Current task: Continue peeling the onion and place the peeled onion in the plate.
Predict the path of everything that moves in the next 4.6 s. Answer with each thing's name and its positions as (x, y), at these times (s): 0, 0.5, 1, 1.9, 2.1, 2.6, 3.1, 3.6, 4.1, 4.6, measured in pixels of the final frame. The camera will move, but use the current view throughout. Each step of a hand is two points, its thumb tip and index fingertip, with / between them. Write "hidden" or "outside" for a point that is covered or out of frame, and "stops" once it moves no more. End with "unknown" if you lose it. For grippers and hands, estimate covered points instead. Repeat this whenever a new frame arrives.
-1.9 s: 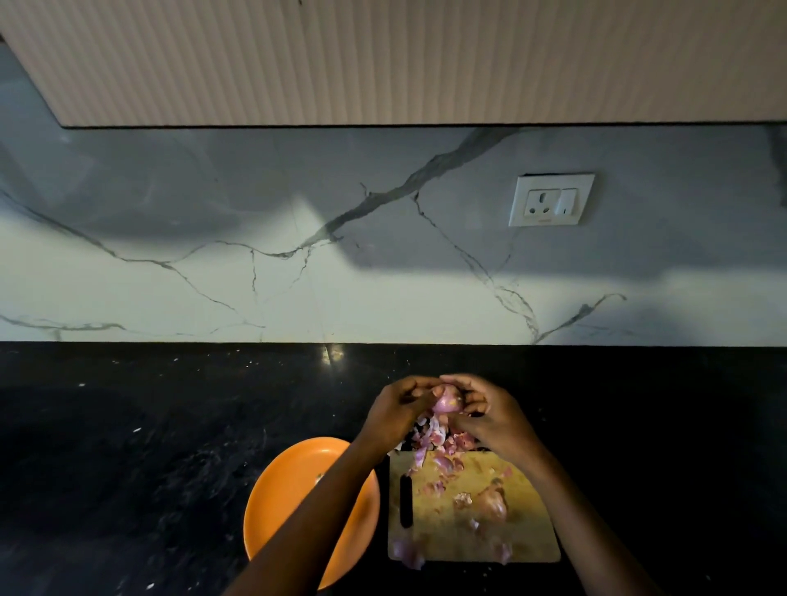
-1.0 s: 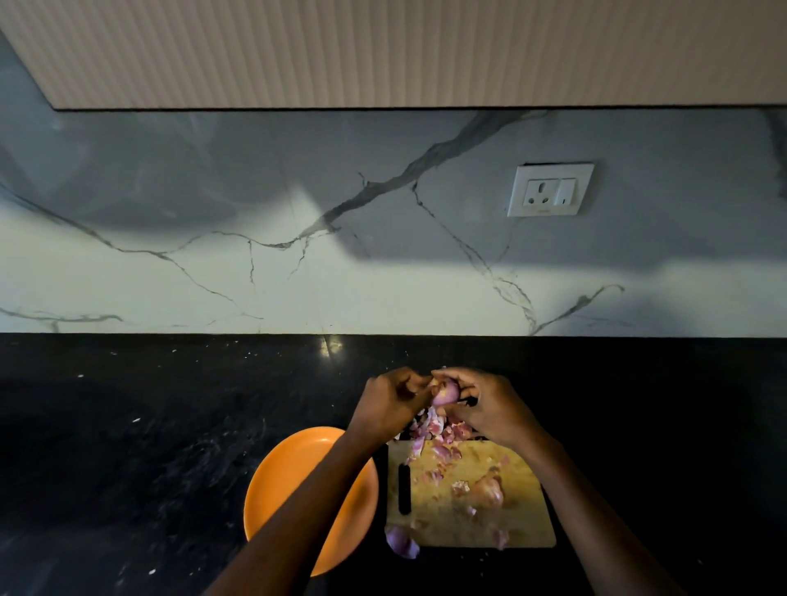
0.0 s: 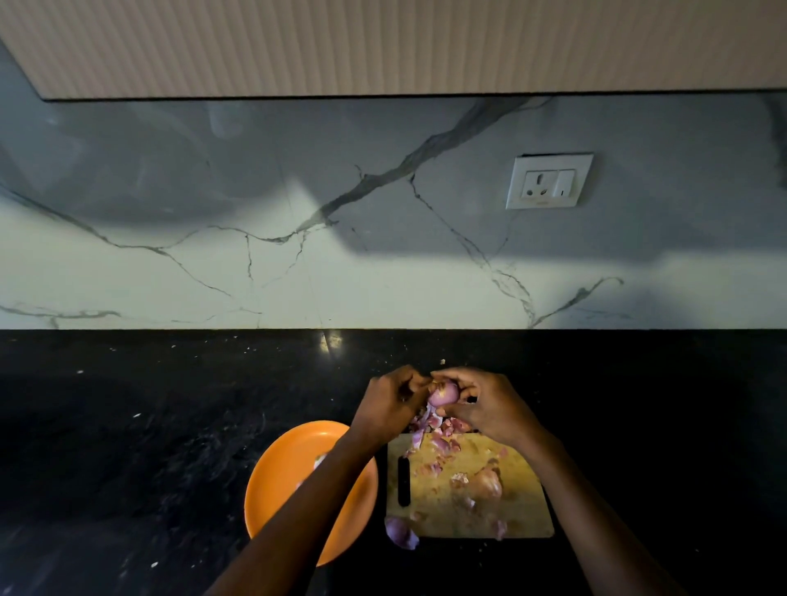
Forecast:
small red onion: (444, 393) (442, 390) (440, 395) (442, 391) (440, 390) (441, 387) (442, 376) (444, 372) (437, 374) (432, 378)
left hand: (428, 387)/(427, 391) (432, 384)/(433, 375) (425, 392)/(427, 388) (423, 393)/(424, 383) (417, 392)/(423, 380) (418, 388)/(424, 378) (420, 377)/(422, 379) (398, 371)/(409, 383) (423, 365)/(436, 361) (424, 369)/(429, 361)
right hand: (440, 414)/(433, 374) (435, 413)/(433, 364) (437, 421)/(443, 378) (439, 413)/(445, 377) (437, 410)/(442, 376) (438, 408)/(444, 373) (434, 398)/(447, 365) (438, 391)/(448, 353) (445, 372)/(440, 356) (449, 370)/(444, 365)

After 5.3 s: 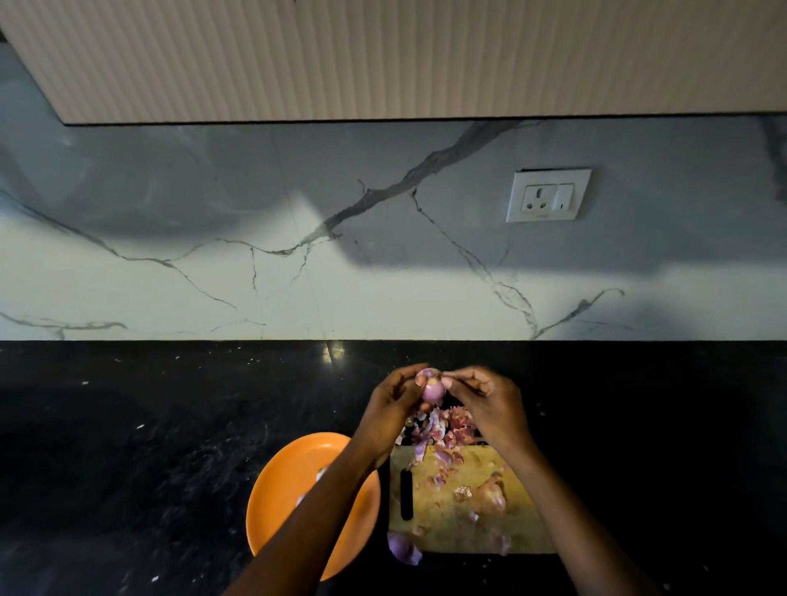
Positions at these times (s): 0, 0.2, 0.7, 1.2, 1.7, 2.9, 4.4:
left hand: (422, 379)/(428, 368) (421, 379)/(429, 366) (428, 381)/(428, 360) (431, 394)/(421, 363) (428, 401)/(423, 372) (428, 407)/(426, 377) (423, 399)/(422, 374)
right hand: (445, 384)/(442, 376) (456, 375)/(452, 371) (470, 370)/(461, 369) (481, 391)/(473, 371) (436, 383)/(431, 373) (441, 390)/(437, 381) (434, 390)/(429, 377)

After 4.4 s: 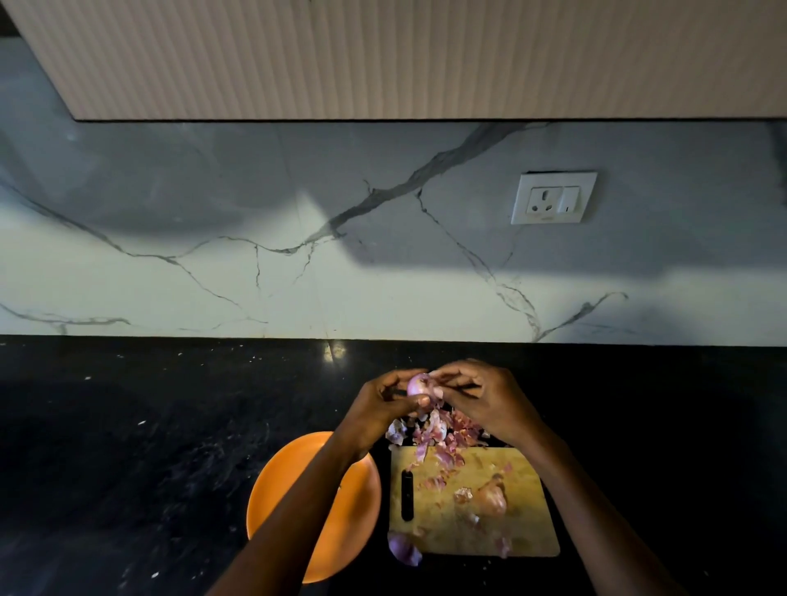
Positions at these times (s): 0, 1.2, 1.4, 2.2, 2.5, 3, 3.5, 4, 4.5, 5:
small red onion: (423, 388) (424, 385) (423, 383) (421, 381) (420, 382) (422, 378) (425, 375) (433, 373) (442, 375) (439, 376)
left hand: (425, 400)/(425, 375) (415, 378)/(426, 373) (415, 377)/(427, 373) (411, 375)/(423, 369) (410, 375)/(423, 368) (414, 378)/(423, 359) (414, 381)/(420, 365) (418, 381)/(421, 364) (425, 382)/(424, 373) (419, 382)/(421, 376)
right hand: (436, 392)/(432, 378) (434, 393)/(430, 371) (434, 395)/(433, 375) (436, 392)/(435, 380) (434, 392)/(432, 376) (430, 395)/(428, 372) (428, 394)/(426, 363) (434, 387)/(429, 351) stops

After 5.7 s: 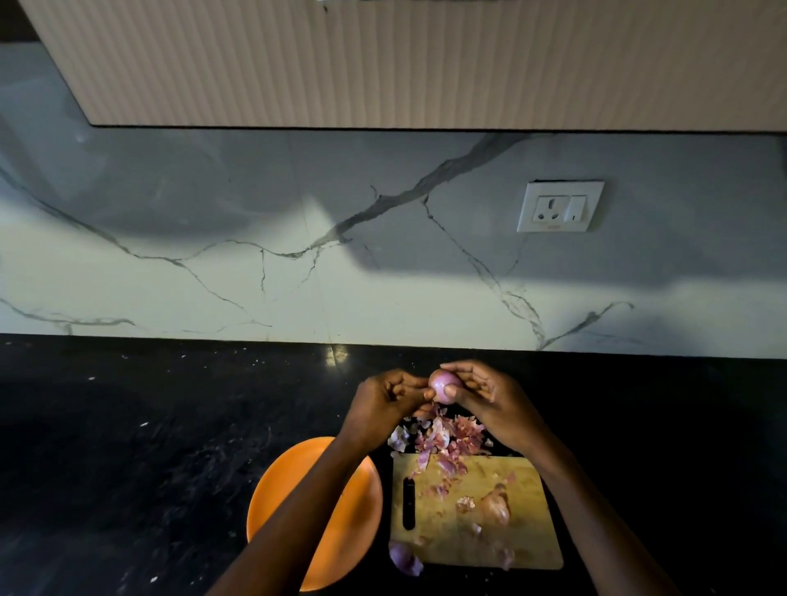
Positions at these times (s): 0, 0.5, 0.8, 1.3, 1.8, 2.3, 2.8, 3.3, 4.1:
small red onion: (445, 387) (446, 382) (448, 380) (447, 388) (443, 394) (441, 403) stops
left hand: (429, 394)/(428, 388) (425, 387)/(427, 390) (430, 385)/(431, 371) (427, 383)/(426, 381) (431, 397)/(424, 385) (426, 406)/(422, 395) stops
right hand: (444, 391)/(441, 368) (448, 383)/(444, 365) (455, 376)/(444, 363) (454, 379)/(441, 366) (443, 417)/(443, 376) (441, 424)/(438, 385) stops

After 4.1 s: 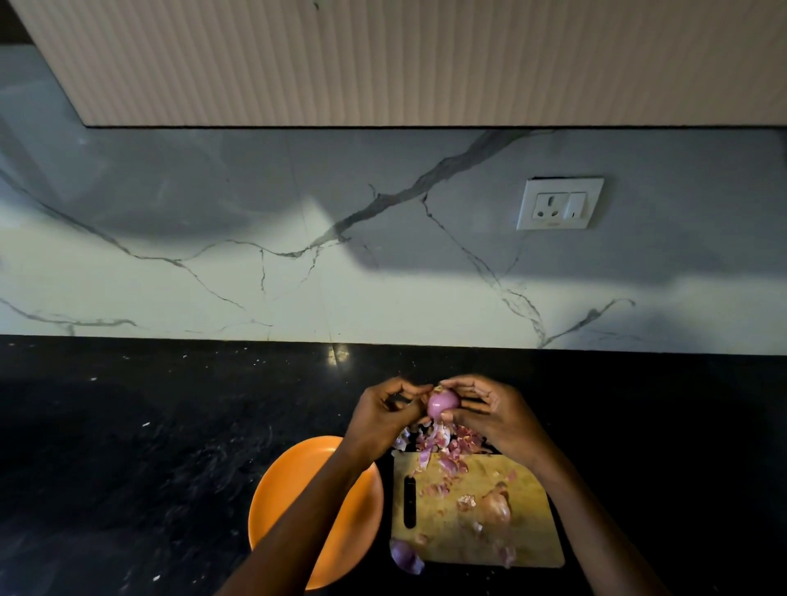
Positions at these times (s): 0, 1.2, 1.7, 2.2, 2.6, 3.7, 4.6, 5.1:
small red onion: (443, 404) (443, 367) (432, 365) (433, 375) (433, 376) (442, 376) stops
left hand: (425, 401)/(428, 393) (435, 381)/(426, 357) (430, 373)/(422, 352) (421, 370)/(435, 354) (416, 365)/(440, 364) (430, 382)/(446, 370) (431, 381)/(444, 362) (421, 375)/(434, 357)
right hand: (442, 421)/(442, 385) (464, 373)/(450, 362) (453, 375)/(446, 353) (439, 385)/(441, 375) (444, 366)/(440, 364) (435, 402)/(441, 358) (434, 402)/(443, 363) (442, 385)/(447, 354)

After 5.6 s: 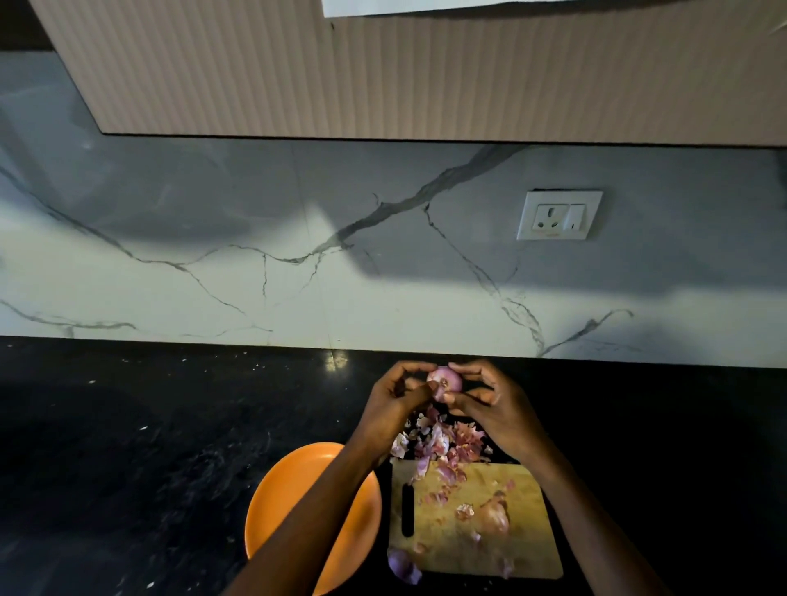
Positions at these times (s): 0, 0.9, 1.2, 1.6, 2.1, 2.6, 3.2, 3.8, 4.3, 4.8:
left hand: (436, 385)/(434, 369) (423, 392)/(431, 379) (430, 383)/(431, 370) (425, 381)/(429, 379) (402, 374)/(416, 385) (428, 379)/(433, 380) (440, 383)/(445, 368) (432, 395)/(441, 375) (439, 398)/(439, 373) (437, 392)/(421, 370)
right hand: (445, 400)/(450, 369) (446, 405)/(450, 376) (444, 397)/(451, 368) (444, 398)/(452, 371) (455, 397)/(462, 367) (450, 410)/(454, 377) (465, 393)/(464, 364) (466, 388)/(460, 368) stops

